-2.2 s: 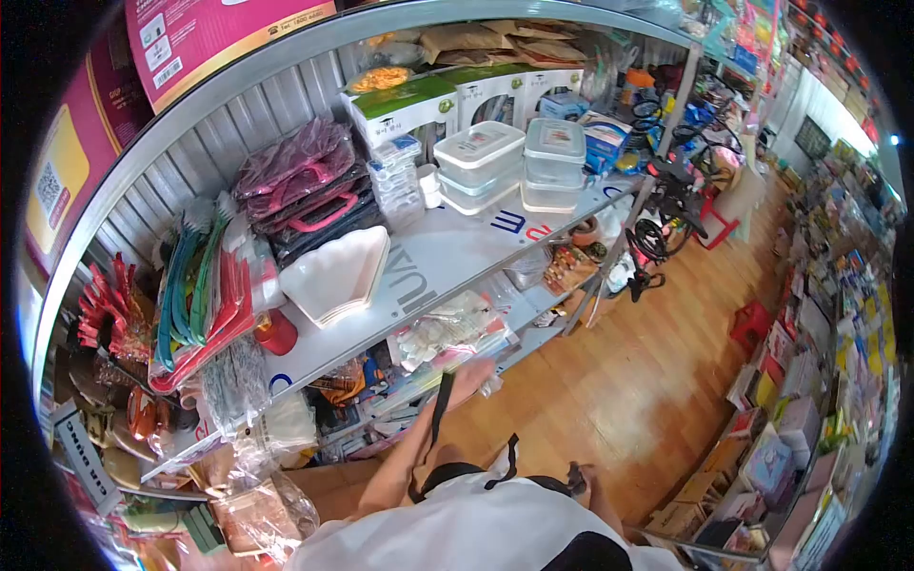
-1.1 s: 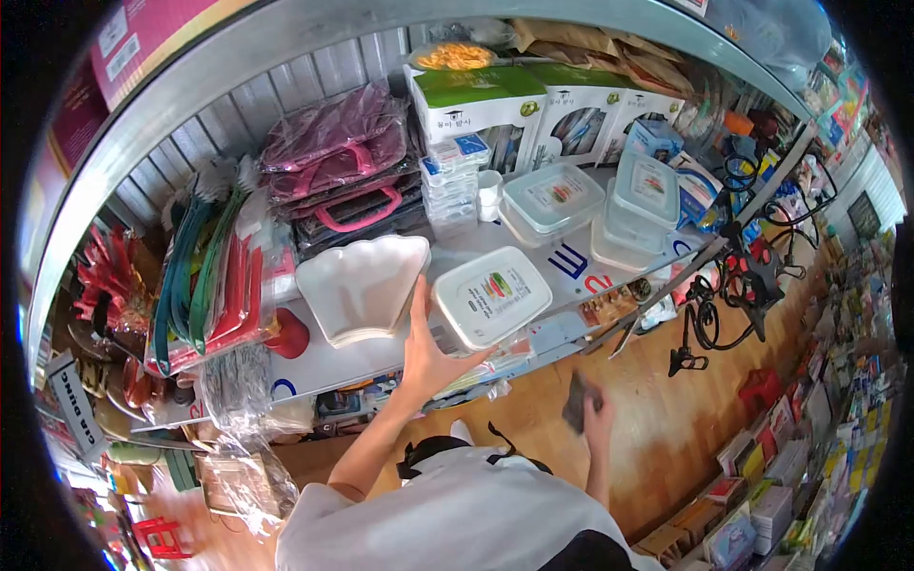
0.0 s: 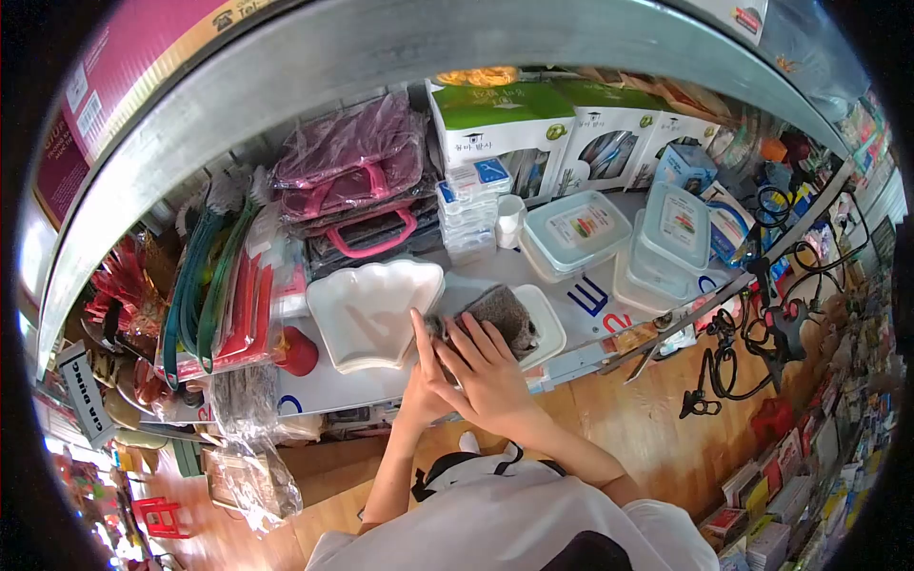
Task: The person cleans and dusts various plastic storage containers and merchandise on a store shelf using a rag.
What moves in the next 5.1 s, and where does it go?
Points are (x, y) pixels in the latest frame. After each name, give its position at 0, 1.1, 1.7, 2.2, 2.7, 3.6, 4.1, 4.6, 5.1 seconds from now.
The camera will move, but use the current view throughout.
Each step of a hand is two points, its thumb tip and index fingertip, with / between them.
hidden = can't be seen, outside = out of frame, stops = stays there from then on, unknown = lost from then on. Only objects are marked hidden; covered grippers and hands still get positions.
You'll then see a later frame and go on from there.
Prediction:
gray cleaning rag: (500, 318) (516, 319) (550, 300) (554, 302) (543, 292) (538, 303) (539, 309) (467, 326) (518, 293)
plastic container with white lid: (514, 331) (511, 336) (502, 338) (499, 336) (486, 326) (480, 316) (484, 312) (460, 280) (480, 338)
left hand: (477, 382)/(410, 315) (488, 387)/(417, 316) (491, 380)/(416, 310) (504, 383)/(418, 311) (494, 367)/(433, 301) (463, 347)/(442, 313) (449, 339)/(435, 312) (402, 347)/(443, 315) (444, 380)/(443, 357)
right hand: (436, 380)/(441, 341) (481, 374)/(471, 341) (504, 345)/(503, 309) (508, 339)/(511, 308) (507, 349)/(514, 304) (504, 341)/(523, 308) (501, 344)/(535, 312) (447, 382)/(425, 344) (550, 293)/(526, 275)

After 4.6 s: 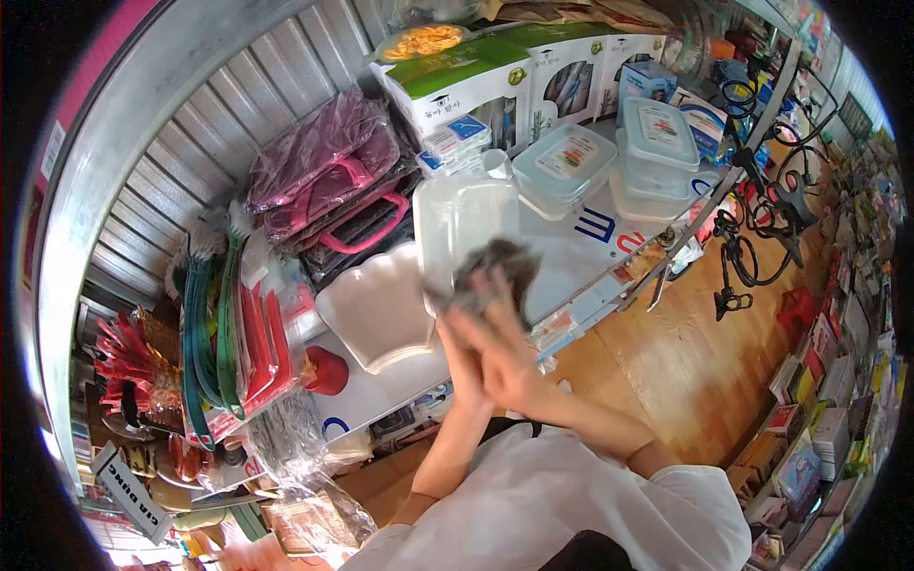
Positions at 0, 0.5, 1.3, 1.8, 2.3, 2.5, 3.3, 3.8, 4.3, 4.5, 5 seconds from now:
gray cleaning rag: (494, 277) (536, 225) (590, 253) (565, 292) (562, 291) (566, 311) (555, 366) (571, 368) (597, 281) (567, 216) (572, 234)
plastic container with white lid: (467, 243) (503, 298) (517, 287) (525, 347) (526, 351) (544, 356) (404, 327) (371, 311) (370, 309) (372, 294) (372, 294)
left hand: (435, 320)/(464, 277) (484, 346)/(473, 325) (514, 368)/(420, 302) (525, 353)/(454, 296) (523, 362)/(461, 302) (545, 388)/(475, 301) (378, 338)/(338, 313) (365, 318)/(303, 328) (373, 320)/(326, 319) (382, 325)/(332, 328) (396, 359)/(368, 348)
right hand: (490, 342)/(458, 306) (569, 214)/(538, 207) (577, 272)/(580, 252) (576, 289)/(554, 285) (572, 292)/(542, 284) (571, 285)/(552, 294) (561, 345)/(546, 345) (577, 347)/(560, 347) (586, 283)/(598, 237) (557, 225)/(565, 176) (563, 215)/(562, 179)

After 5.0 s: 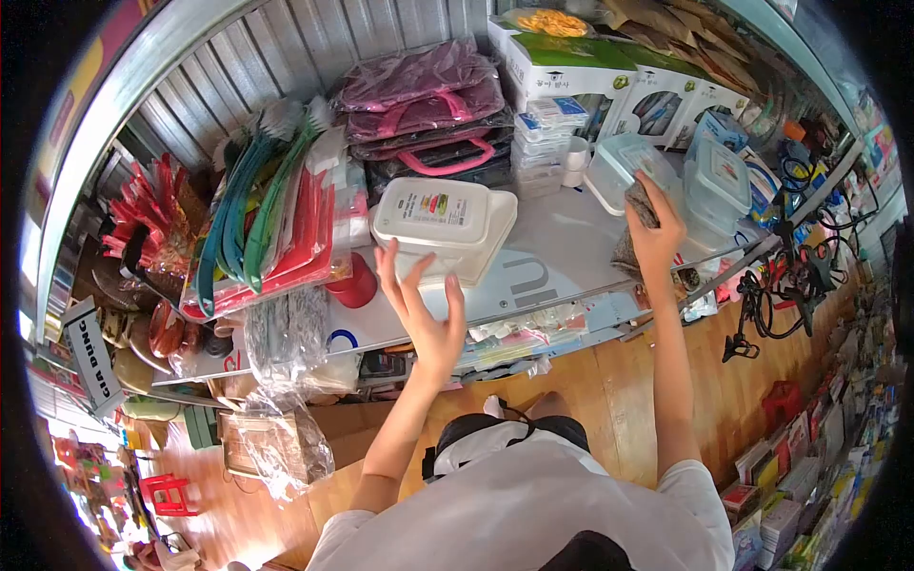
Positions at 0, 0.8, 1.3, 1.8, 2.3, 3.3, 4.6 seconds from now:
gray cleaning rag: (634, 226) (623, 330) (630, 327) (649, 320) (672, 309) (671, 336) (641, 249)
plastic container with light blue lid: (634, 174) (550, 335) (594, 354) (610, 328) (630, 349) (626, 368) (615, 318)
left hand: (449, 278)/(428, 257) (504, 307)/(548, 302) (581, 322)/(600, 330) (592, 298)/(611, 292) (621, 322)/(628, 310) (621, 331)/(626, 338) (585, 278)/(613, 283)
right hand: (631, 207)/(641, 176) (632, 363)/(618, 276) (634, 282)/(664, 242) (626, 280)/(623, 221) (667, 315)/(669, 257) (649, 292)/(639, 289) (667, 287)/(637, 271)

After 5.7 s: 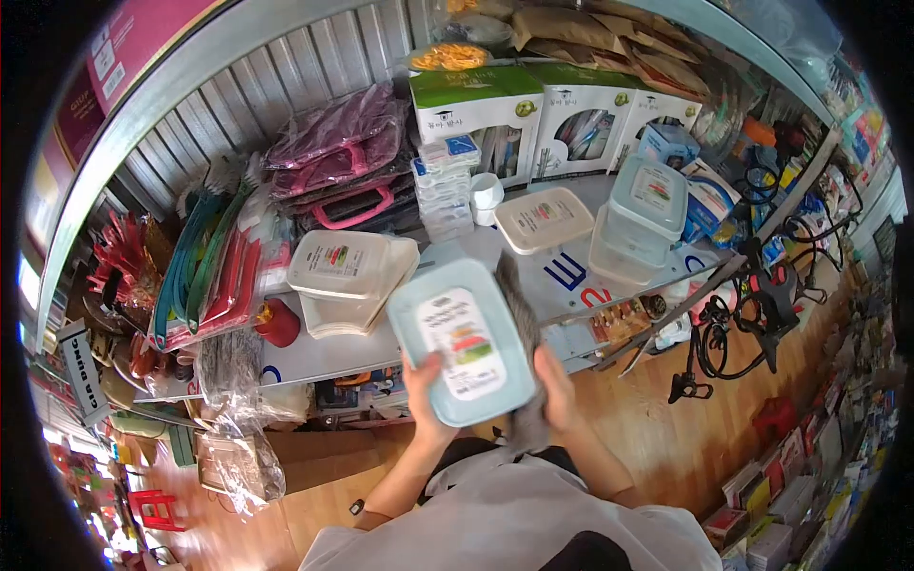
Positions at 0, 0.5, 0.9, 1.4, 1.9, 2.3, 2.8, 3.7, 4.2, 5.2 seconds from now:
gray cleaning rag: (526, 350) (578, 319) (542, 353) (529, 363) (526, 347) (542, 280) (523, 273) (557, 300) (612, 298) (506, 329)
plastic container with light blue lid: (460, 340) (516, 354) (471, 353) (457, 344) (473, 336) (495, 357) (475, 355) (455, 387) (454, 418) (492, 383)
left hand: (422, 358)/(438, 329) (453, 387)/(429, 320) (416, 353)/(435, 332) (393, 352)/(414, 329) (426, 365)/(425, 338) (443, 384)/(440, 353) (427, 392)/(420, 359) (407, 375)/(423, 351) (411, 389)/(440, 362) (527, 450)/(443, 352)
right hand: (534, 353)/(512, 331) (568, 323)/(557, 297) (552, 350)/(536, 322) (550, 351)/(529, 328) (558, 355)/(534, 332) (575, 328)/(535, 310) (542, 333)/(506, 316) (590, 289)/(577, 279) (661, 297)/(647, 282) (528, 363)/(516, 316)

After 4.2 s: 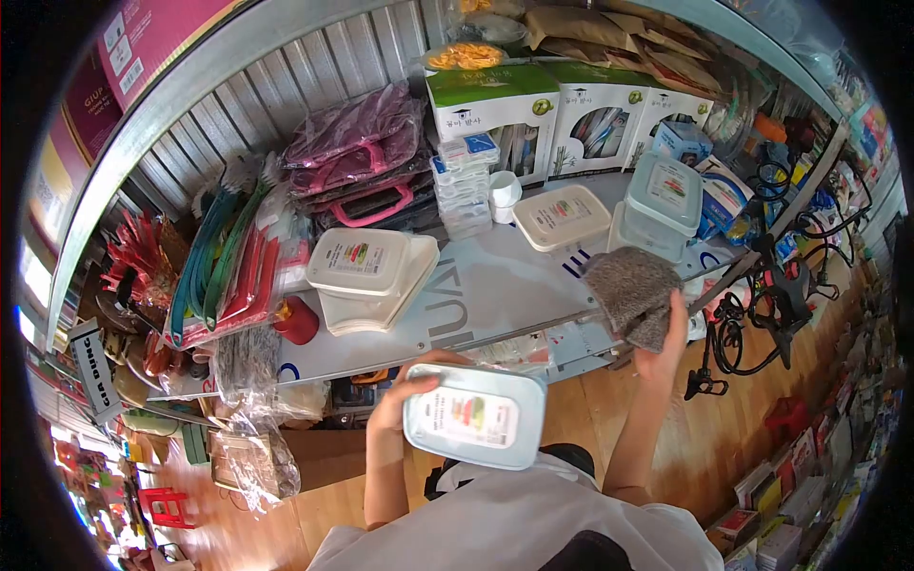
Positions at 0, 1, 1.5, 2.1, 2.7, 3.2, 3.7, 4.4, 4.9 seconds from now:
gray cleaning rag: (630, 294) (528, 324) (498, 317) (501, 328) (495, 388) (593, 372) (595, 374) (620, 409) (623, 392)
plastic container with light blue lid: (474, 414) (513, 379) (510, 398) (521, 401) (417, 296) (365, 247) (341, 246) stops
plastic container with light blue lid: (663, 197) (663, 197) (663, 197) (663, 197) (663, 197) (663, 197) (663, 197) (672, 190) (547, 290)
left hand: (433, 384)/(461, 358) (547, 445)/(465, 348) (472, 377)/(504, 350) (506, 388)/(515, 370) (427, 319)/(401, 281) (368, 297)/(375, 224) (461, 290)/(462, 202) (661, 244)/(677, 189) (518, 354)/(536, 298)
right hand: (678, 292)/(664, 277) (549, 357)/(537, 311) (511, 364)/(486, 318) (521, 365)/(502, 323) (519, 403)/(511, 380) (619, 376)/(611, 360) (618, 375)/(609, 358) (633, 420)/(631, 399) (640, 403)/(628, 385)

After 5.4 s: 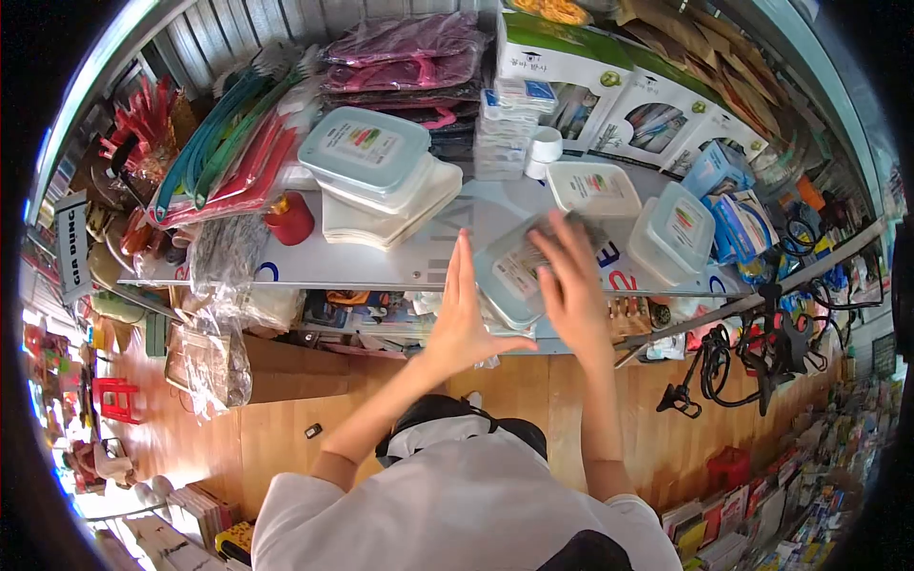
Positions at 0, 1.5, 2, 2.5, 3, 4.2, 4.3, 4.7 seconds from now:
gray cleaning rag: (574, 237) (574, 234) (551, 243) (568, 299) (609, 286) (560, 302) (527, 330) (582, 261)
plastic container with light blue lid: (523, 271) (524, 271) (517, 297) (488, 246) (519, 334) (492, 269) (474, 253) (535, 343)
left hand: (534, 348)/(456, 236) (530, 324)/(435, 246) (515, 346)/(447, 242) (485, 316)/(403, 223) (476, 396)/(470, 261) (492, 328)/(436, 255) (475, 303)/(417, 239) (497, 394)/(505, 288)
right hand: (549, 269)/(545, 236) (548, 274)/(546, 229) (550, 272)/(548, 230) (587, 301)/(584, 264) (631, 278)/(581, 253) (555, 319)/(558, 281) (544, 331)/(554, 280) (627, 268)/(568, 246)

